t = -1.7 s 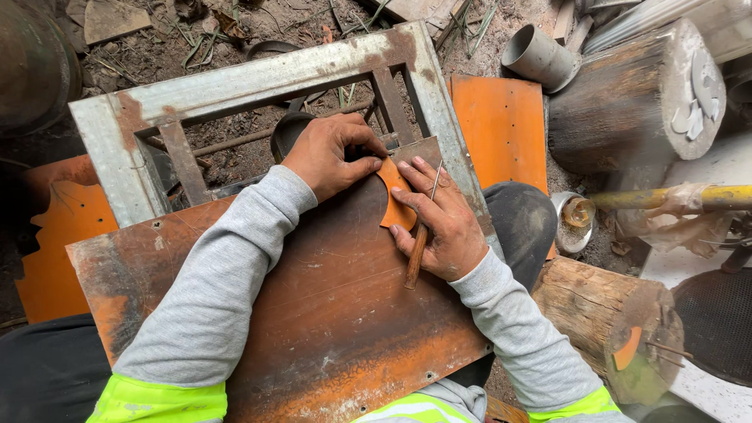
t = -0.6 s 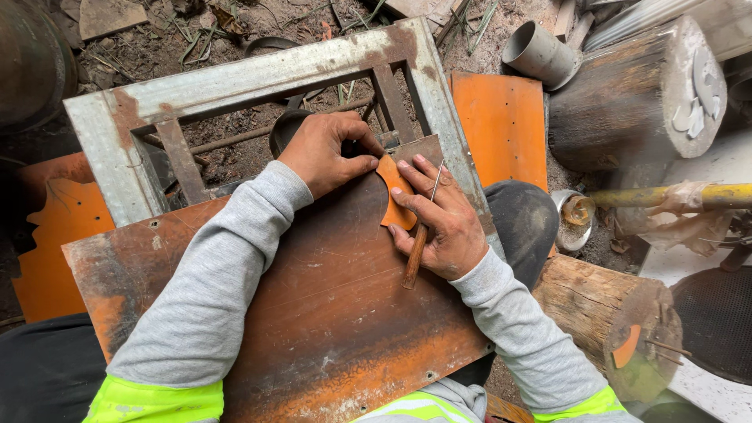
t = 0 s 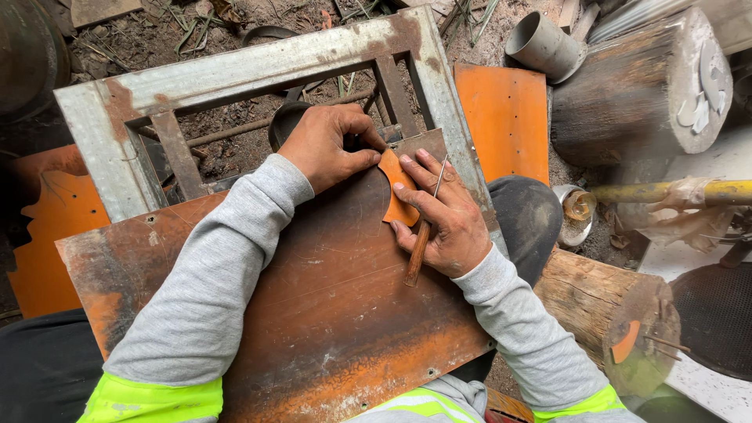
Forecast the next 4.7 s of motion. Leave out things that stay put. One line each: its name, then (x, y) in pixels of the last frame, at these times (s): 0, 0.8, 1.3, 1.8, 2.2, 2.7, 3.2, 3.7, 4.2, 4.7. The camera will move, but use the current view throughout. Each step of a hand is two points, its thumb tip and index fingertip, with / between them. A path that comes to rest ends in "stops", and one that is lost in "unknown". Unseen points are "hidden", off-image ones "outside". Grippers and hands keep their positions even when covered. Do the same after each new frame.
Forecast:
wooden-handled scribing awl: (422, 235) (421, 232) (506, 194) (465, 165) (465, 164) (464, 189) (468, 271) (458, 287) (454, 277) (448, 267)
left hand: (372, 158)/(377, 148) (393, 216)/(398, 178) (397, 217)/(395, 185) (406, 222)/(395, 189) (405, 223)/(395, 189) (405, 223)/(396, 186) (405, 221)/(396, 184) (405, 223)/(395, 184) (390, 211)/(387, 196) (389, 212)/(390, 192)
right hand: (394, 226)/(397, 188) (399, 224)/(400, 192) (476, 166)/(452, 145) (424, 151)/(415, 149) (422, 152)/(412, 150) (430, 171)/(415, 173) (444, 238)/(431, 233) (435, 252)/(425, 247) (421, 250)/(413, 242) (410, 243)/(401, 235)

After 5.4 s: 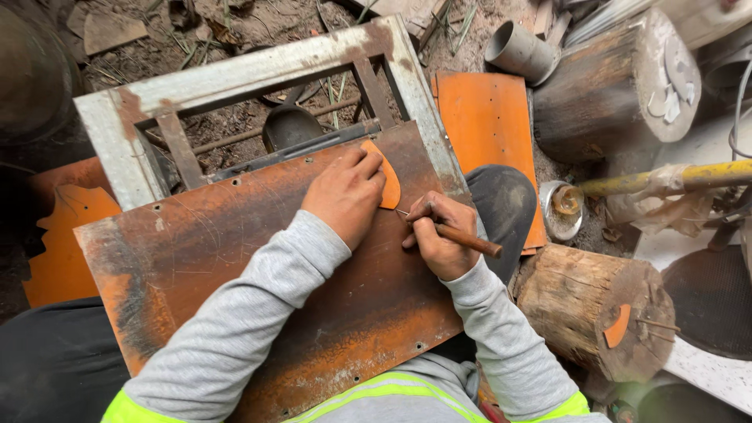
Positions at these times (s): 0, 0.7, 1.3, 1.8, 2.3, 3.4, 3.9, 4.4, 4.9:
small curved orange template: (388, 179) (365, 155) (367, 154) (383, 169) (387, 186) (372, 171) (374, 173) (375, 170) (376, 185)
wooden-handled scribing awl: (454, 235) (377, 87) (382, 82) (425, 80) (446, 185) (377, 118) (375, 122) (371, 117) (372, 140)
left hand: (372, 193)/(372, 183) (396, 206)/(385, 176) (394, 202)/(381, 169) (385, 196)/(381, 168) (382, 203)/(376, 140) (419, 197)/(408, 164) (423, 199)/(413, 167) (416, 195)/(403, 168) (430, 191)/(426, 165)
right hand: (421, 217)/(414, 223) (360, 127)/(363, 124) (367, 118)/(369, 117) (395, 107)/(396, 115) (410, 176)/(402, 168) (356, 141)/(378, 142) (355, 149)/(374, 150) (355, 144)/(378, 137) (346, 148)/(351, 142)

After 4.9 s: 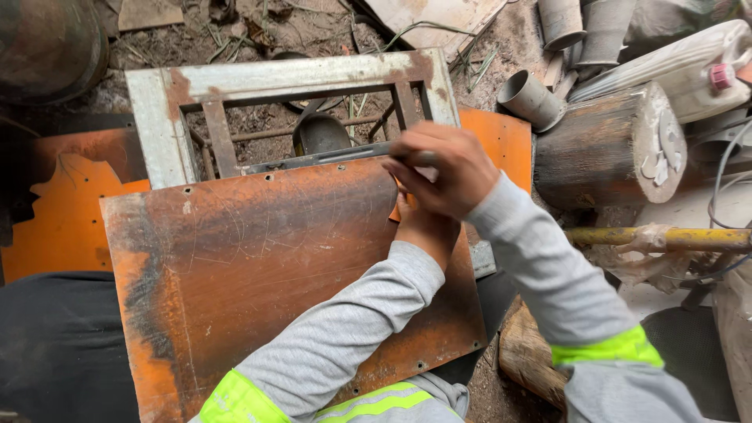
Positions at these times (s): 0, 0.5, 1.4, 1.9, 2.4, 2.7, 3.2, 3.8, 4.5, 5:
small curved orange template: (398, 200) (388, 208) (397, 219) (439, 179) stops
wooden-handled scribing awl: (417, 159) (530, 234) (502, 243) (475, 206) (475, 205) (480, 203) (474, 203) (475, 205) (468, 202) (468, 197)
left hand: (451, 213)/(450, 187) (382, 247)/(385, 233) (378, 208)/(402, 194) (402, 154)/(414, 148) (412, 177)/(428, 157) (413, 173)/(421, 152) (412, 176)/(418, 161) (406, 163)/(418, 159) (407, 170)/(412, 163) (388, 115)/(400, 106)
right hand: (390, 162)/(397, 158) (513, 223)/(505, 210) (476, 231)/(476, 219) (442, 213)/(451, 196) (446, 219)/(448, 200) (445, 219)/(449, 199) (438, 221)/(445, 201) (437, 223)/(445, 206) (437, 225)/(436, 197) (436, 226)/(435, 200)

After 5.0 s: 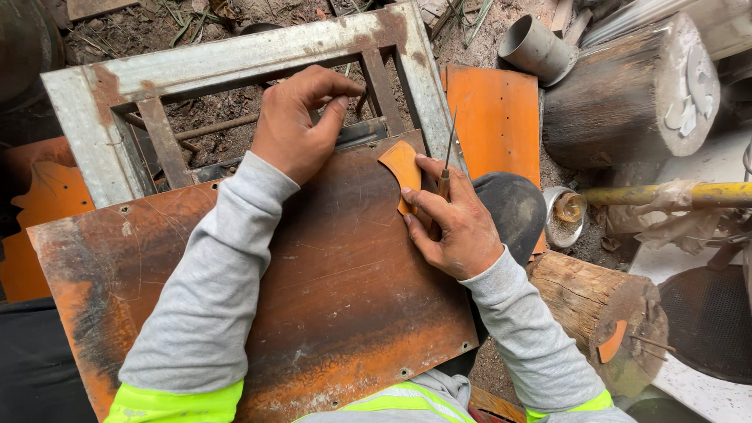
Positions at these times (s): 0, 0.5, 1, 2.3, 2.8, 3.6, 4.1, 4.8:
wooden-handled scribing awl: (444, 186) (424, 186) (485, 175) (447, 157) (449, 158) (444, 155) stops
left hand: (343, 101)/(356, 90) (399, 207)/(406, 174) (387, 187)/(402, 165) (407, 212)/(405, 158) (407, 214)/(405, 159) (397, 215)/(392, 162) (400, 215)/(393, 167) (406, 212)/(402, 156)
right hand: (412, 219)/(407, 191) (421, 205)/(414, 185) (463, 177)/(457, 152) (405, 181)/(410, 155) stops

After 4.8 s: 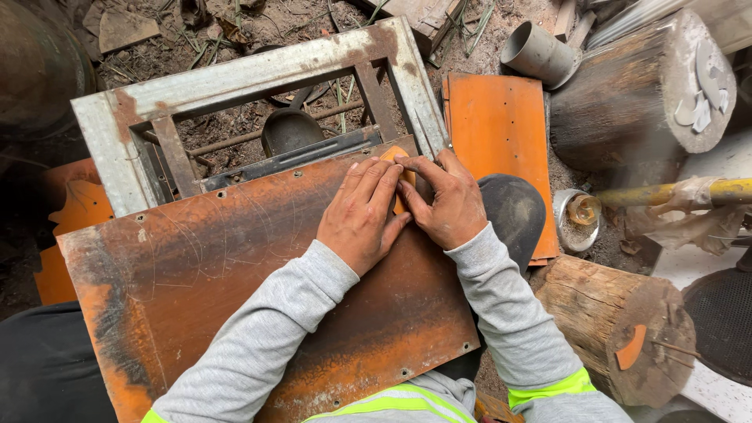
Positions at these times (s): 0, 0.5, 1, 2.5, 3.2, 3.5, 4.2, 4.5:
wooden-handled scribing awl: (436, 161) (506, 148) (512, 143) (467, 223) (463, 268) (471, 268) (444, 262) (463, 257)
left hand: (403, 217)/(396, 163) (406, 216)/(396, 166) (410, 216)/(397, 165) (407, 216)/(396, 167) (407, 217)/(396, 169) (405, 204)/(396, 169) (401, 203)/(391, 187) (401, 205)/(393, 182)
right hand: (403, 186)/(403, 160) (502, 140)/(507, 135) (458, 139)/(449, 139) (439, 193)/(429, 196) (434, 235)/(425, 232) (438, 238)/(429, 232) (415, 234)/(408, 224) (434, 230)/(428, 229)

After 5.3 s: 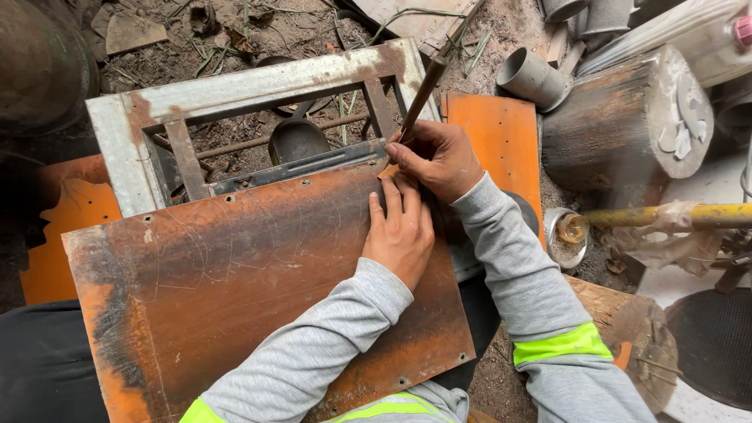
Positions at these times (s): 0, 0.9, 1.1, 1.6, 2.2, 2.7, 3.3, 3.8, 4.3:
small curved orange template: (389, 173) (391, 172) (390, 173) (392, 169) (410, 195) (406, 176) (396, 177) (405, 189) (408, 191)
wooden-handled scribing awl: (419, 102) (425, 122) (427, 121) (437, 119) (492, 217) (434, 225) (426, 207) (436, 235) (441, 242)
left hand: (418, 220)/(406, 191) (417, 222)/(410, 194) (417, 223)/(410, 195) (417, 220)/(408, 195) (408, 219)/(387, 148) (397, 223)/(382, 153) (406, 230)/(388, 162) stops
right hand: (393, 148)/(393, 145) (393, 157)/(395, 155) (395, 157)/(396, 155) (404, 152)/(405, 149) (448, 203)/(442, 197) (403, 208)/(404, 196) (399, 195)/(391, 183) (411, 218)/(416, 218) (415, 228)/(419, 230)

